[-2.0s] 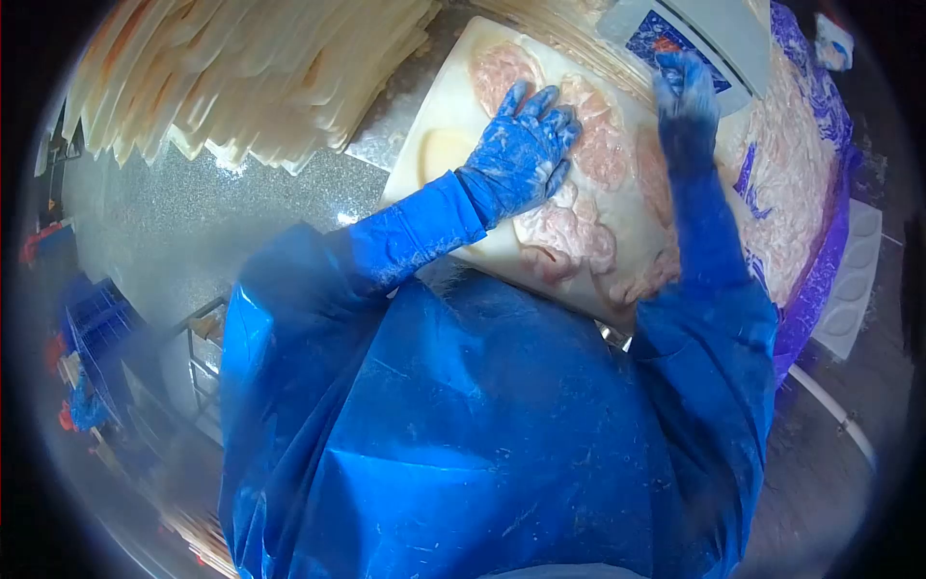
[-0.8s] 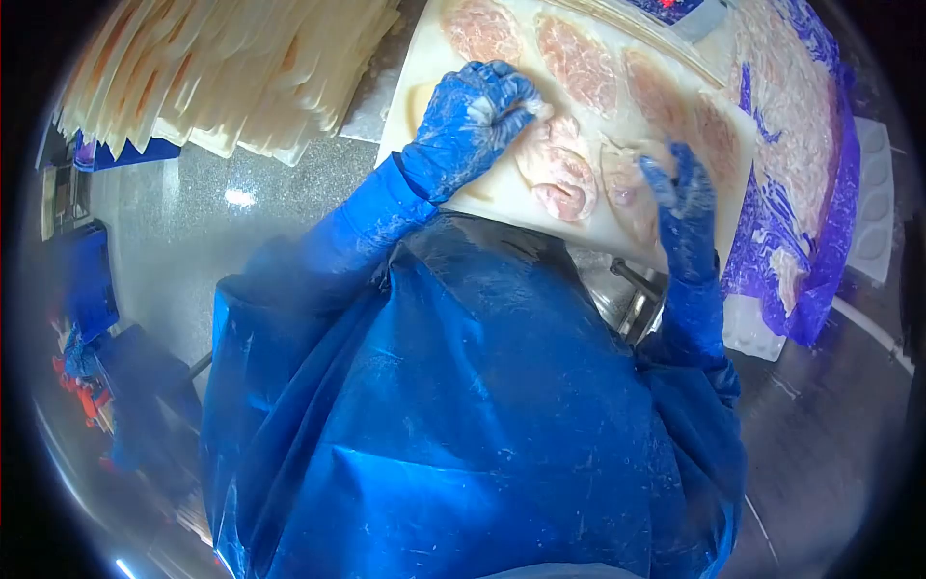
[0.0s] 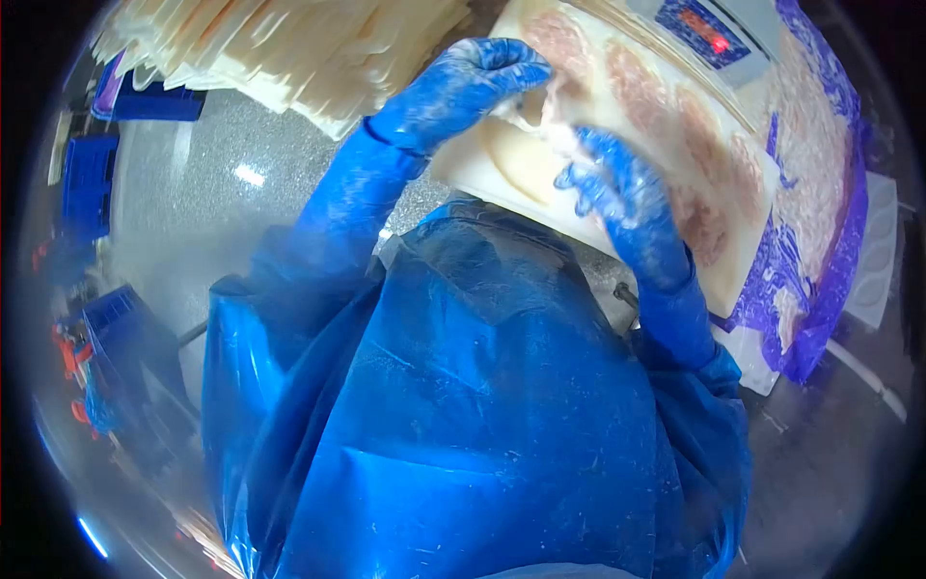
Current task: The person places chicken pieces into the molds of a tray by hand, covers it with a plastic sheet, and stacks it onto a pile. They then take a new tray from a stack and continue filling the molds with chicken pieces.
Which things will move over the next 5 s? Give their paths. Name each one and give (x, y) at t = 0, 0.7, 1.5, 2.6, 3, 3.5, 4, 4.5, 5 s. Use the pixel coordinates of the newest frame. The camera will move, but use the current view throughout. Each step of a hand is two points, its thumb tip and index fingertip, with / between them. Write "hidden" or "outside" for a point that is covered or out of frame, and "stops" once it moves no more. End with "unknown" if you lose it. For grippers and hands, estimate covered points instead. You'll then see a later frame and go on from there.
raw chicken piece: (547, 123) (526, 117) (507, 112) (493, 119) stops
raw chicken piece: (615, 205) (615, 205) (615, 205) (614, 171) (617, 164) (617, 176) (602, 170) (610, 167) (610, 167)
left hand: (535, 85)/(543, 77) (492, 156)/(514, 111) (534, 200)/(562, 155) (603, 148)/(612, 143) (603, 155)/(608, 132) (599, 163)/(622, 153) (581, 182)/(609, 155) (593, 204)/(619, 142) (681, 262)/(701, 237)
right hand: (572, 175)/(565, 149) (464, 185)/(487, 131) (715, 213)/(717, 197) (635, 188)/(635, 177) (632, 174)/(644, 161) (613, 179)/(628, 170) (594, 224)/(609, 173) (656, 255)/(660, 221) (714, 262)/(720, 253)

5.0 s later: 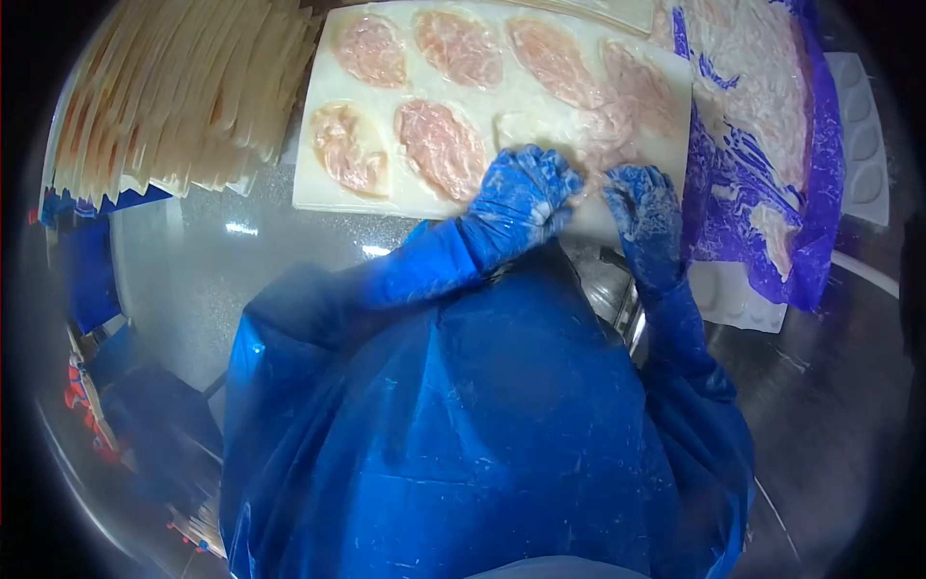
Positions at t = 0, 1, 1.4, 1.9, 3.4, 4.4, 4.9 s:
small raw chicken strip: (590, 185) (581, 159) (338, 133) (330, 126) hidden hidden hidden
left hand: (559, 206)/(573, 169) (550, 161)/(553, 144) (327, 151)/(333, 121) (344, 234)/(349, 183) (304, 152)/(289, 114) (325, 196)/(338, 167) (327, 199)/(335, 169)
right hand: (621, 193)/(624, 180) (597, 173)/(597, 159) (421, 198)/(389, 154) (367, 204)/(344, 156) (384, 208)/(373, 176) (373, 215)/(353, 186) (359, 202)/(346, 159)

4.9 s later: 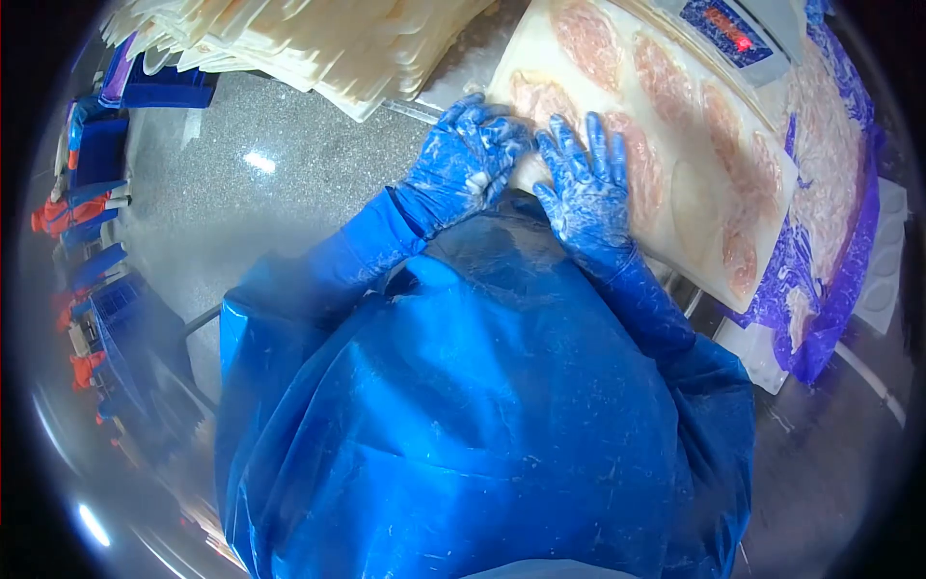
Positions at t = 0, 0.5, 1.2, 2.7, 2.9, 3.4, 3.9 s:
raw chicken piece: (747, 206) (747, 206) (747, 206) (769, 239) (760, 244) (734, 236) (759, 235)
left hand: (510, 167)/(535, 141) (523, 192)/(548, 152) (571, 58)/(581, 48) (757, 221)/(763, 213) (739, 208)/(746, 195) (687, 224)/(711, 197) (729, 270)/(745, 253)
right hand: (543, 185)/(547, 137) (553, 210)/(567, 152) (701, 247)/(692, 212) (762, 235)/(769, 228) (764, 233)/(770, 224) (677, 271)/(684, 240) (747, 267)/(757, 256)

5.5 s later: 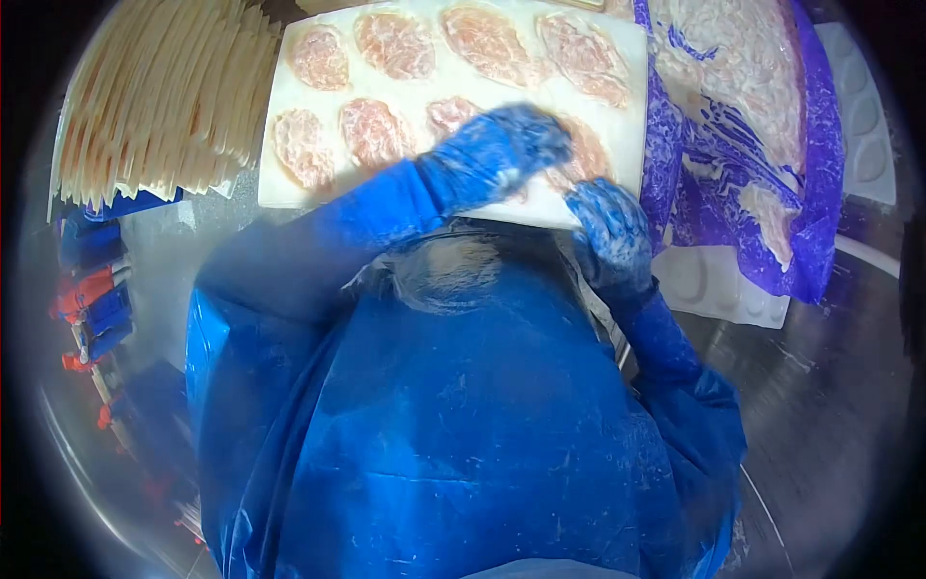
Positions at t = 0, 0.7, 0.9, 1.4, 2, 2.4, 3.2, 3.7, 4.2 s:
left hand: (536, 172)/(566, 149) (543, 254)/(570, 185) (531, 207)/(537, 135) (566, 127)/(578, 74) (591, 78)/(589, 71) (587, 77)/(585, 68) (597, 70)/(598, 57) (656, 120)/(659, 65) (558, 81)/(538, 20)
right hand: (581, 228)/(578, 200) (574, 261)/(566, 222) (626, 108)/(626, 74) (619, 111)/(618, 95) (606, 107)/(612, 91) (669, 139)/(676, 130) (670, 149)/(674, 143) (712, 129)/(726, 108) (582, 70)/(594, 22)

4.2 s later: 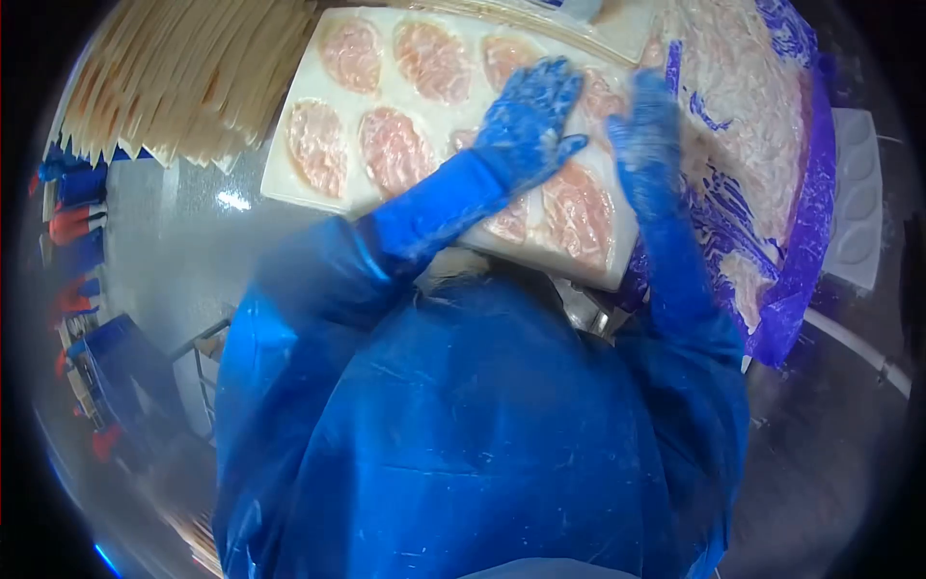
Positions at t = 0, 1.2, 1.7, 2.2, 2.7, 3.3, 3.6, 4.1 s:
white plastic mold tray: (470, 123) (467, 127) (463, 114) (481, 112) (502, 22) outside outside hidden
left hand: (583, 138)/(580, 74) (436, 249)/(438, 174) (307, 152)/(271, 120) (286, 144)/(279, 131) (218, 37)/(234, 16) outside outside (71, 182)/(93, 120)
right hand: (608, 130)/(631, 87) (655, 88)/(663, 81) (667, 90)/(665, 75) (698, 66)/(712, 50) (724, 48)/(725, 42) (772, 74)/(736, 59) (714, 70)/(751, 58) unknown

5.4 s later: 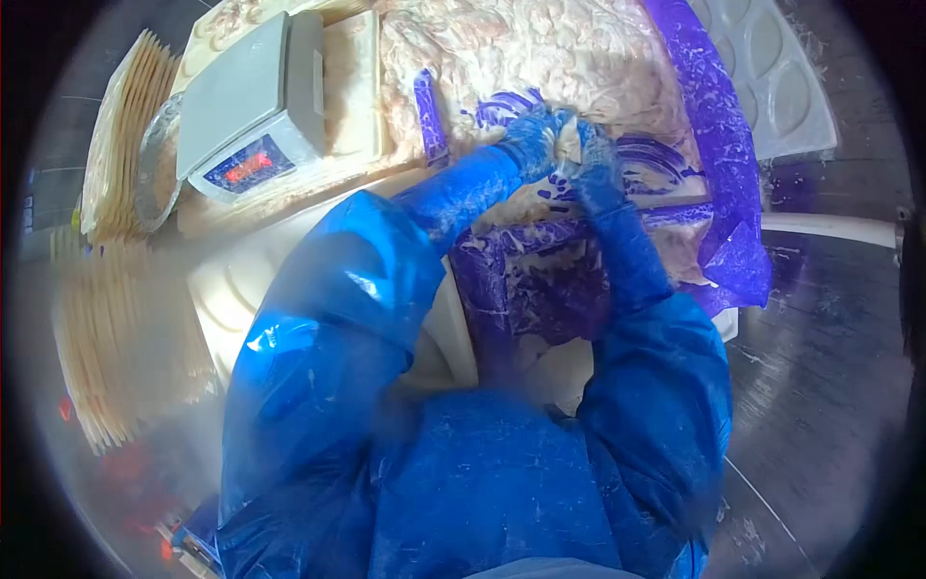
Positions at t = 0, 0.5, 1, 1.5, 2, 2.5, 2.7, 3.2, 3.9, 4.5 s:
handful of raw chicken: (567, 142) (345, 237) (299, 331) stops
raw chicken piece: hidden hidden (257, 355) (264, 361) (273, 372) (209, 338) (203, 317) (213, 312) stops
raw chicken piece: hidden hidden hidden hidden hidden (248, 390) (248, 390) (248, 390) (255, 391) (225, 396)
left hand: (563, 162)/(574, 113) (306, 284)/(315, 217) (244, 359)/(234, 347) (251, 363)/(241, 353) (247, 379)/(241, 373) (199, 354)/(196, 345) (189, 303)/(177, 289) (210, 306)/(189, 280) (263, 385)/(266, 378) (245, 383)/(235, 368)
right hand: (562, 152)/(585, 116) (337, 280)/(348, 212) (244, 336)/(230, 326) (260, 354)/(258, 338) (278, 363)/(270, 342) (220, 344)/(219, 334) (225, 303)/(224, 295) (246, 343)/(226, 329) (277, 377)/(266, 362) (237, 387)/(232, 379)

